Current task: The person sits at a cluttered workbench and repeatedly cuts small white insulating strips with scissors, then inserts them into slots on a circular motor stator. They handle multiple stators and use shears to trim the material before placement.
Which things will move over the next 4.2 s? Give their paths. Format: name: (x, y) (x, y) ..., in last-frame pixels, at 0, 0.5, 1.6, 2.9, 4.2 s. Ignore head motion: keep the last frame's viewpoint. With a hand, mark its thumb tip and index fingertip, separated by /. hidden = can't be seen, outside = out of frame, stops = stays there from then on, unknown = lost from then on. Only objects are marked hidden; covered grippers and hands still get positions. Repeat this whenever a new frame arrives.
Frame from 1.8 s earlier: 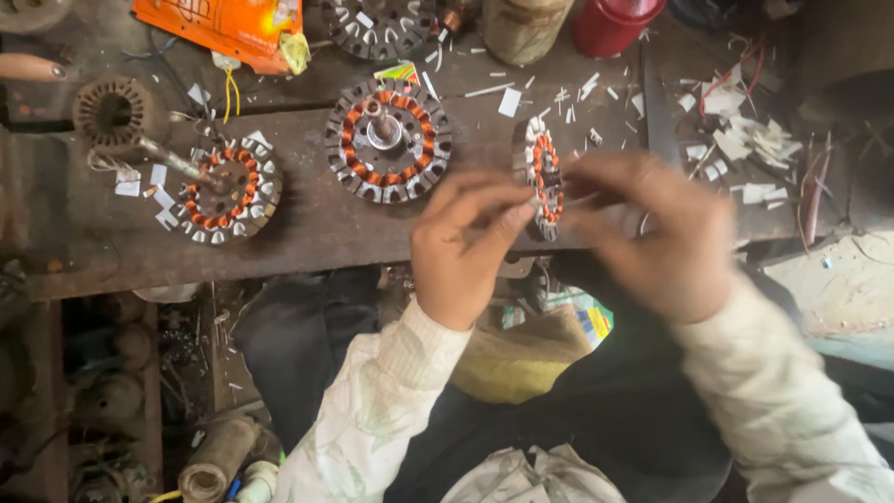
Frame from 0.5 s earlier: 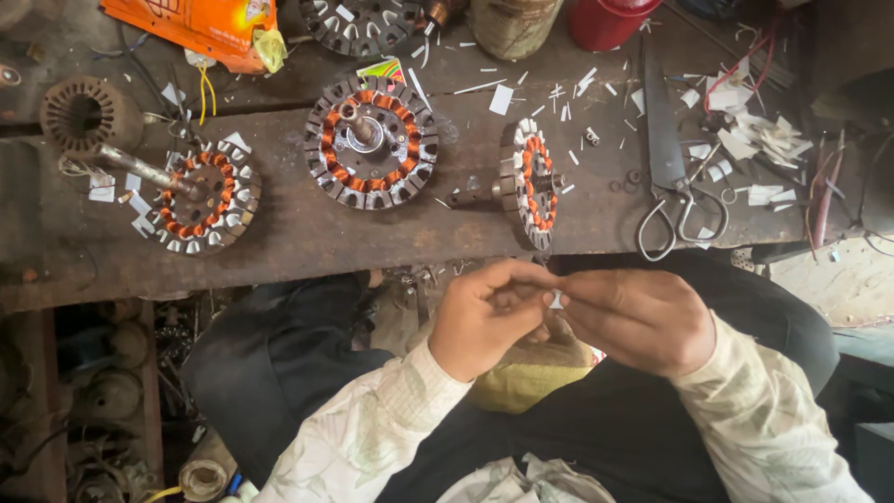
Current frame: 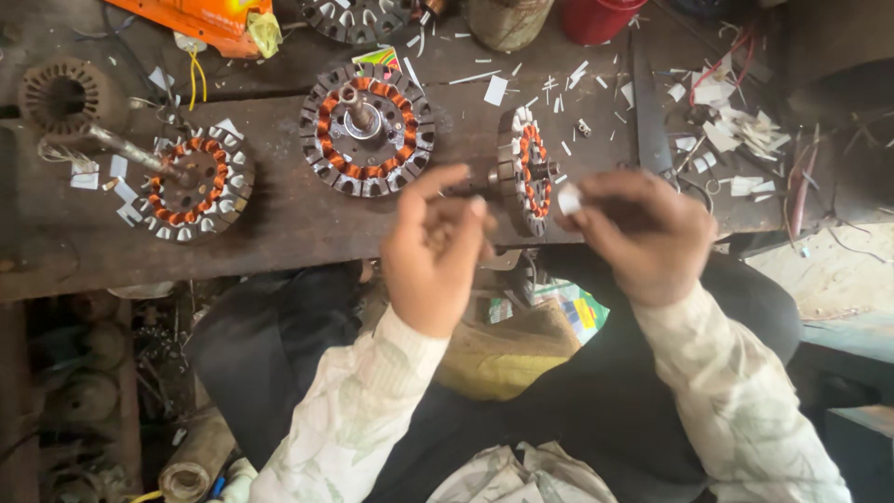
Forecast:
left hand: (480, 212)/(463, 176) (508, 206)/(497, 172) (496, 197)/(497, 178) stops
right hand: (579, 211)/(588, 187) (528, 188)/(531, 171) (530, 211)/(517, 186) (529, 200)/(533, 188) (526, 197)/(528, 184)

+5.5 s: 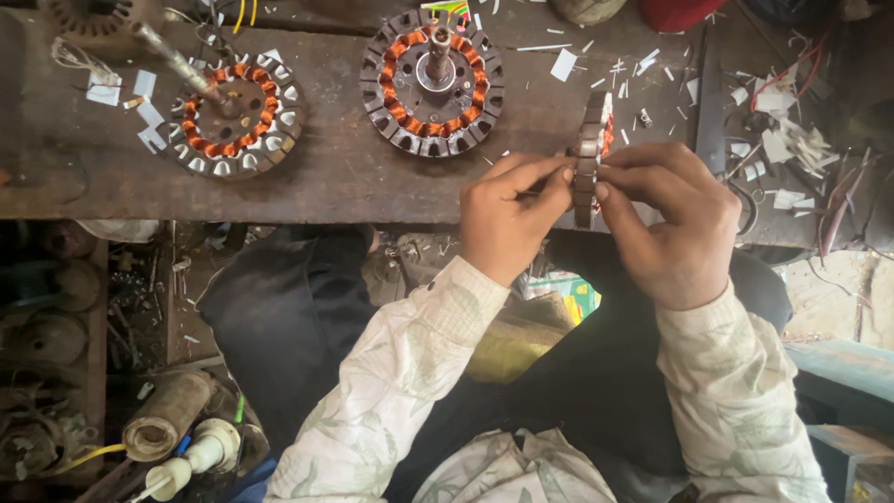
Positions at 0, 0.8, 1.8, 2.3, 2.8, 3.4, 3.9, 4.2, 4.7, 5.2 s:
left hand: (564, 176)/(565, 158) (572, 173)/(571, 160) (585, 195)/(575, 164) (587, 196)/(580, 163) (581, 186)/(578, 154) (561, 190)/(567, 167) (563, 190)/(567, 169) (560, 185)/(562, 166) stops
right hand: (607, 186)/(611, 176) (612, 169)/(619, 166) (610, 169)/(613, 156) (616, 170)/(621, 161) (613, 160)/(624, 163) (606, 184)/(614, 175) (600, 183)/(604, 171) (594, 188)/(600, 181) (603, 183)/(603, 168) (596, 179)/(597, 167)

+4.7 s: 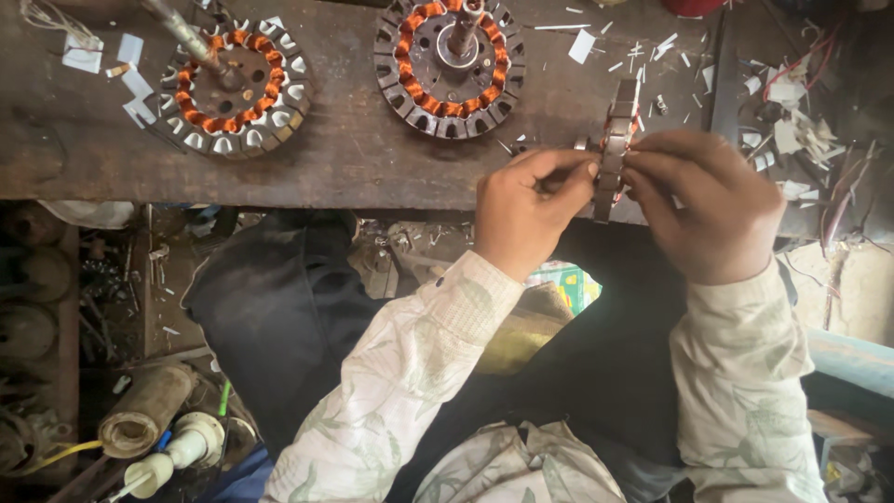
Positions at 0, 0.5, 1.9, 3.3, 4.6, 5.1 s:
stator with copper coils and white slot liners: (616, 148) (615, 147) (621, 138) (619, 144) (678, 144) (687, 149)
left hand: (588, 171)/(588, 159) (591, 168)/(593, 157) (596, 178)/(598, 161) (586, 176)/(590, 153) (657, 155)/(685, 111) (690, 140)/(703, 52)
right hand: (633, 171)/(635, 155) (627, 167)/(631, 154) (632, 166)/(636, 150) (630, 167)/(636, 154) (711, 161)/(730, 122) (698, 164)/(712, 129)

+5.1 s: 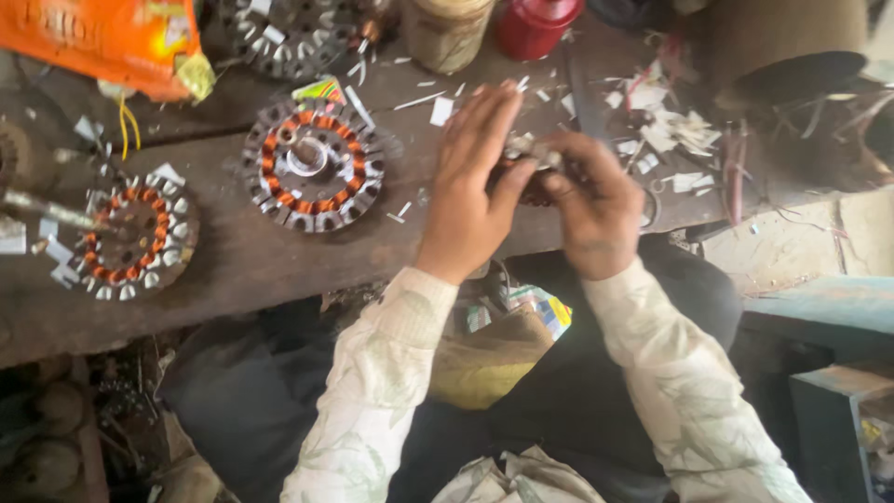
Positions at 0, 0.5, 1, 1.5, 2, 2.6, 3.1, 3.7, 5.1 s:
stator with copper coils and white slot liners: (531, 168) (514, 164) (505, 181) (494, 153) (510, 159) (489, 174) (490, 176) (496, 177) (499, 171)
large metal scissors: (590, 112) (590, 112) (590, 112) (590, 112) (590, 112) (590, 112) (590, 112) (590, 112) (636, 180)
left hand: (530, 160)/(510, 92) (510, 165)/(520, 106) (482, 168)/(499, 112) (473, 163)/(446, 123) (472, 179)/(471, 142) (471, 181)/(455, 146) (479, 178)/(466, 145) (478, 179)/(467, 147) (513, 171)/(499, 129)
right hand: (548, 178)/(549, 147) (529, 185)/(546, 155) (508, 227)/(527, 180) (504, 230)/(523, 150) (502, 209)/(514, 153) (527, 159)/(503, 124) (515, 162)/(497, 135) (567, 151)/(551, 125) (579, 194)/(574, 136)

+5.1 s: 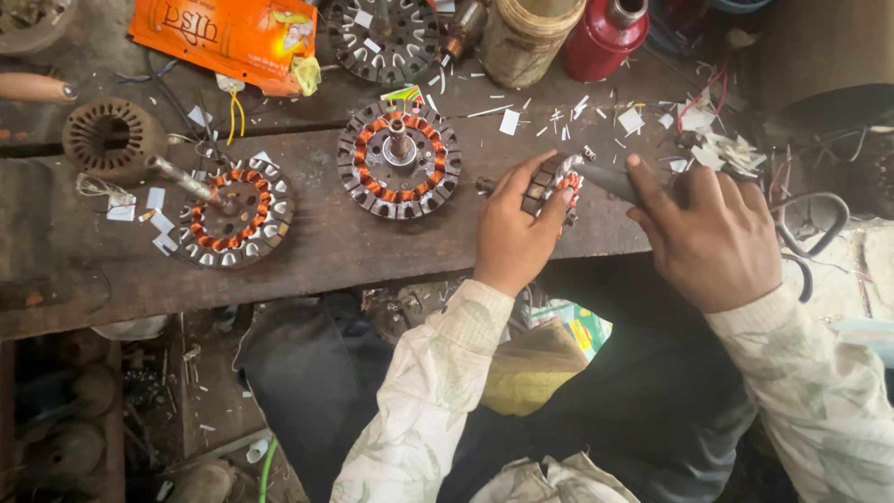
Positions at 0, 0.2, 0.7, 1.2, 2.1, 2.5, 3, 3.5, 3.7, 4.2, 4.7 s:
stator with copper coils and white slot liners: (555, 193) (557, 191) (558, 193) (561, 190) (564, 191) (566, 188) (559, 190) (562, 188) (560, 191) (547, 217) (542, 211)
large metal scissors: (691, 203) (685, 208) (680, 214) (688, 213) (660, 234) (653, 224) (694, 211) (687, 216) (662, 237) (650, 171) (617, 170)
left hand: (569, 193)/(555, 154) (568, 194)/(556, 157) (571, 193)/(557, 156) (571, 191)/(559, 154) (567, 192)/(557, 153) (566, 191)/(558, 153) (567, 188)/(559, 151) (571, 191)/(561, 152) (570, 189)/(560, 154) (545, 211)/(533, 174) (539, 227)/(515, 182)
right hand: (633, 216)/(630, 161) (627, 224)/(621, 171) (623, 223)/(621, 171) (631, 220)/(624, 171) (626, 240)/(619, 193) (619, 229)/(617, 179) (654, 215)/(628, 161) (629, 225)/(627, 170) (635, 247)/(620, 197) (608, 156)/(628, 104) (582, 174)/(574, 132)

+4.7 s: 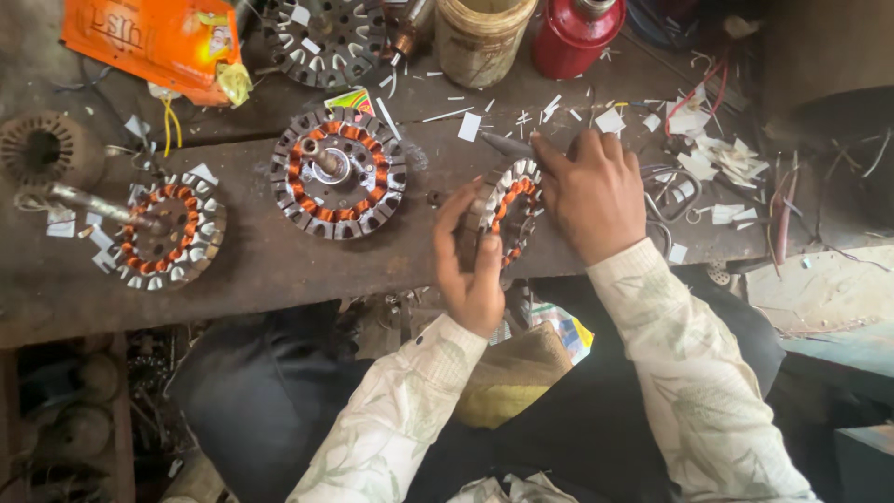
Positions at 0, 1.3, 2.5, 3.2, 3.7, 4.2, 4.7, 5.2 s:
stator with copper coils and white slot liners: (507, 217) (525, 181) stops
large metal scissors: (587, 170) (604, 177) stops
flat white insulation strip: hidden hidden hidden hidden hidden (742, 177) (768, 104) (559, 197)
left hand: (494, 239)/(470, 192) (502, 218)/(468, 173) (506, 218)/(472, 169) (506, 267)/(464, 223) (507, 270)/(475, 232) (481, 229)/(455, 198) (560, 142)/(566, 117) (556, 206)/(556, 178)
right hand: (546, 178)/(535, 135) (703, 144)/(705, 133) (725, 209)/(735, 197) (691, 206)/(715, 197) (678, 208)/(700, 201) (735, 193)/(749, 165) (750, 117)/(787, 107) (617, 197)/(618, 179)

